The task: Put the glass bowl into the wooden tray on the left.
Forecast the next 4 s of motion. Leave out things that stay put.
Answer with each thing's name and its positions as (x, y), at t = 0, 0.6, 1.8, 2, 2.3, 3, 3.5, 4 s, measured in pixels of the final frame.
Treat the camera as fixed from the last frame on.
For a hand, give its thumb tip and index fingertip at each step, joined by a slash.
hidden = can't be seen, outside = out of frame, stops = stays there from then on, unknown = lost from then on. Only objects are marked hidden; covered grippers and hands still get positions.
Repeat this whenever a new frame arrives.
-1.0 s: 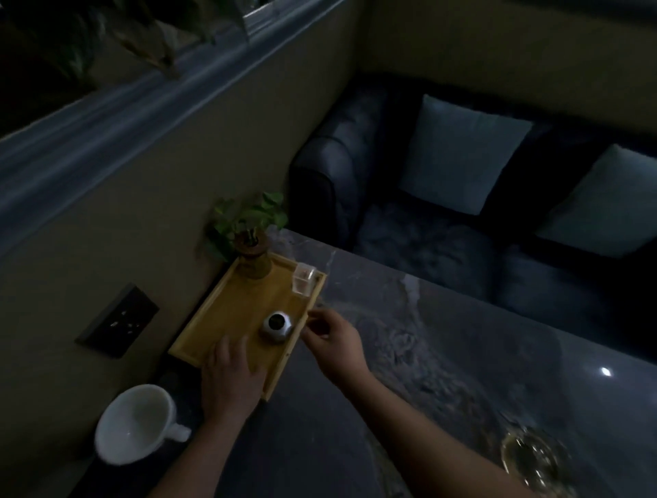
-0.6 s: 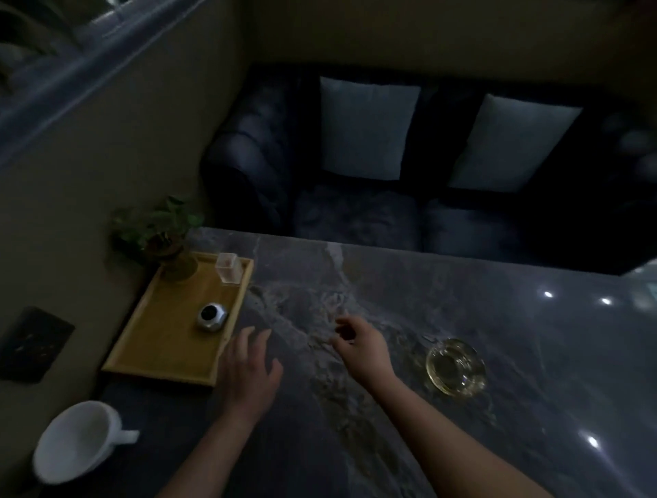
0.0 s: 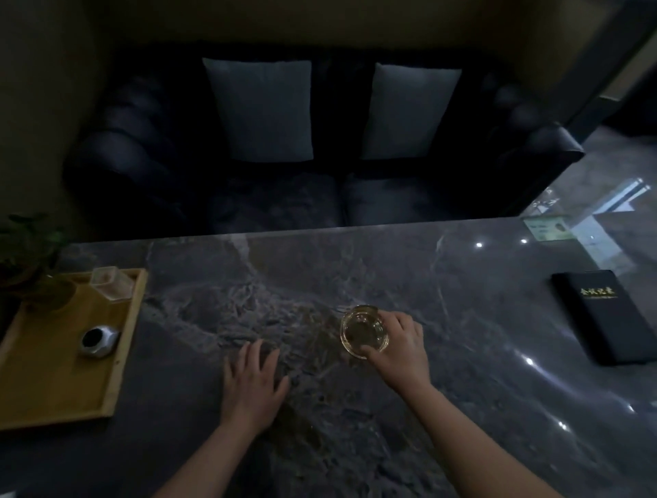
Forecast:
clear glass bowl: (364, 332) (362, 329) (221, 327) (163, 336) (72, 353) (46, 376) (39, 381) (34, 388)
left hand: (287, 379)/(276, 352) (285, 375)/(271, 360) (115, 423)/(91, 421) (110, 419)/(87, 415) (104, 422)/(85, 412) (116, 417)/(92, 410) stops
right hand: (362, 348)/(378, 315) (340, 355)/(358, 298) (191, 373)/(184, 303) (130, 385)/(107, 315) (38, 400)/(1, 338) (16, 412)/outside (33, 397)/outside (26, 409)/outside

